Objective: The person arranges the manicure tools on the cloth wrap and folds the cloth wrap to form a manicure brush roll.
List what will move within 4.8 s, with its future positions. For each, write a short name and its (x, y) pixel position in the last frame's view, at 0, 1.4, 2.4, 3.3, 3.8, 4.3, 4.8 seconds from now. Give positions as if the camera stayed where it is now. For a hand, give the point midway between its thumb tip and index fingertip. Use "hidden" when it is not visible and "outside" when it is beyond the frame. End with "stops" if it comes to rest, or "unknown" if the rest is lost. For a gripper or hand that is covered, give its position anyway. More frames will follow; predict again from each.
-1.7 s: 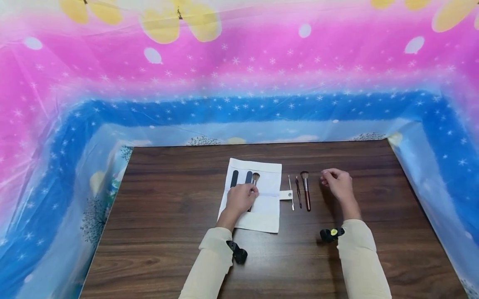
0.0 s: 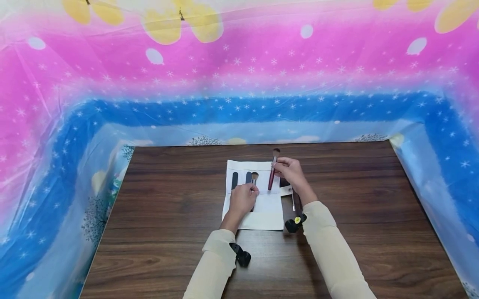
large red-handled brush: (272, 169) (262, 180) (261, 184) (262, 192) (262, 193) (263, 193) (261, 189)
right hand: (268, 162) (256, 173) (255, 174) (257, 183) (257, 183) (259, 183) (262, 178)

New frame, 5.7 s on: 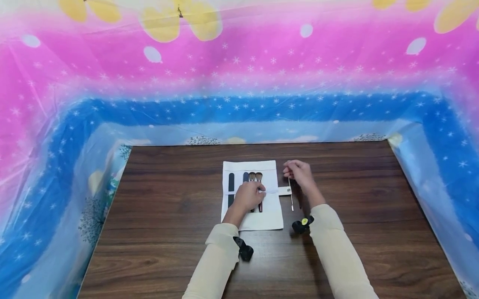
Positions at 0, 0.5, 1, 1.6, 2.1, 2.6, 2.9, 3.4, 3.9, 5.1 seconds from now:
thin red-handled brush: (299, 184) (299, 184) (302, 191) (303, 192) (296, 175) (277, 173) (269, 172) (267, 175) (266, 182) (268, 193)
right hand: (280, 163) (292, 178) (291, 185) (294, 183) (289, 166) (271, 164) (263, 164) (261, 167) (260, 174) (261, 185)

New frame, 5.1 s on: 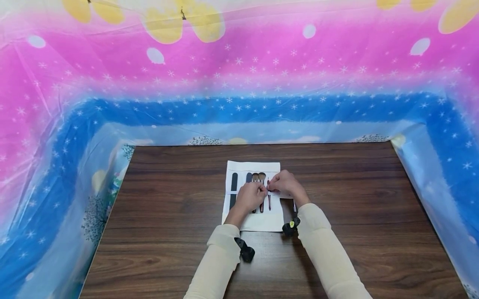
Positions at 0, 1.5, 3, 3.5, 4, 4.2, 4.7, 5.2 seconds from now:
metal cuticle pusher: (294, 205) (295, 194) (303, 192) (300, 187) (291, 176) (286, 173) (279, 175) (276, 181)
right hand: (263, 186) (289, 184) (294, 184) (291, 178) (284, 167) (279, 164) (273, 166) (270, 173)

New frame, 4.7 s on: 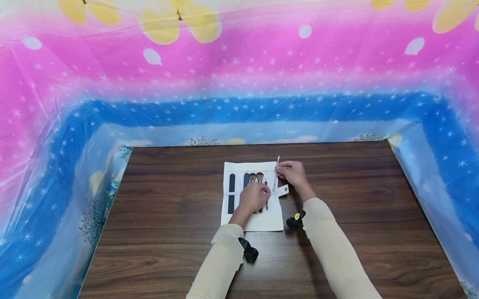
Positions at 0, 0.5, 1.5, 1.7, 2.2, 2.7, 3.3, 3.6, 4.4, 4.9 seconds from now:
metal cuticle pusher: (276, 174) (273, 179) (273, 182) (273, 186) (272, 196) (272, 199) (276, 199) (278, 193) stops
left hand: (264, 191) (264, 191) (264, 191) (264, 191) (264, 191) (264, 191) (264, 190) (260, 188) (219, 160) (226, 162)
right hand: (271, 166) (268, 173) (268, 170) (269, 173) (269, 181) (269, 185) (270, 182) (276, 178) (281, 205) (272, 219)

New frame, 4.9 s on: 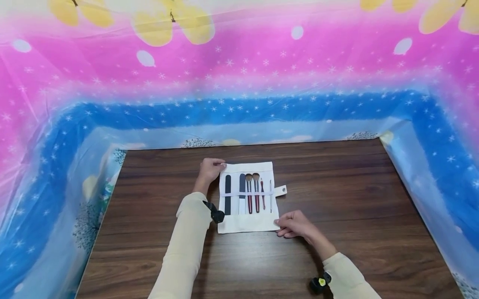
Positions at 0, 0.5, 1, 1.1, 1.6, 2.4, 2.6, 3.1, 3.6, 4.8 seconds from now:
white cloth wrap: (249, 197) (253, 200) (258, 199) (260, 198) (264, 199) (265, 199) (266, 199) (266, 199) (265, 198) (263, 190)
left hand: (221, 163) (216, 174) (217, 192) (217, 195) (228, 218) (227, 213) (232, 214) (232, 219) (231, 215) (230, 198)
right hand: (269, 219) (280, 212) (289, 190) (290, 185) (283, 169) (287, 169) (290, 180) (290, 213) (292, 213) (292, 195)

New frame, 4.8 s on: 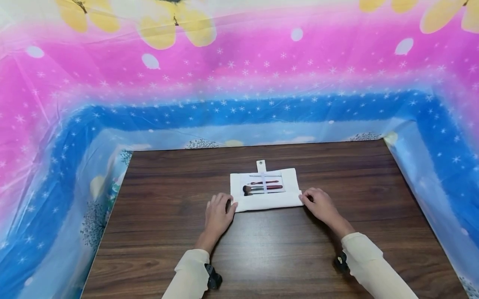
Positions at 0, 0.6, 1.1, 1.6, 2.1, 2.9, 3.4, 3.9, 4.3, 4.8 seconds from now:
white cloth wrap: (265, 191) (265, 190) (265, 190) (265, 185) (264, 182) (265, 179) (266, 179) (268, 186) (267, 190) (267, 191)
left hand: (232, 198) (236, 204) (235, 202) (234, 199) (229, 188) (234, 177) (252, 180) (254, 188) stops
right hand: (294, 196) (288, 197) (287, 196) (288, 188) (290, 179) (287, 175) (288, 176) (290, 177) (267, 168) (260, 170)

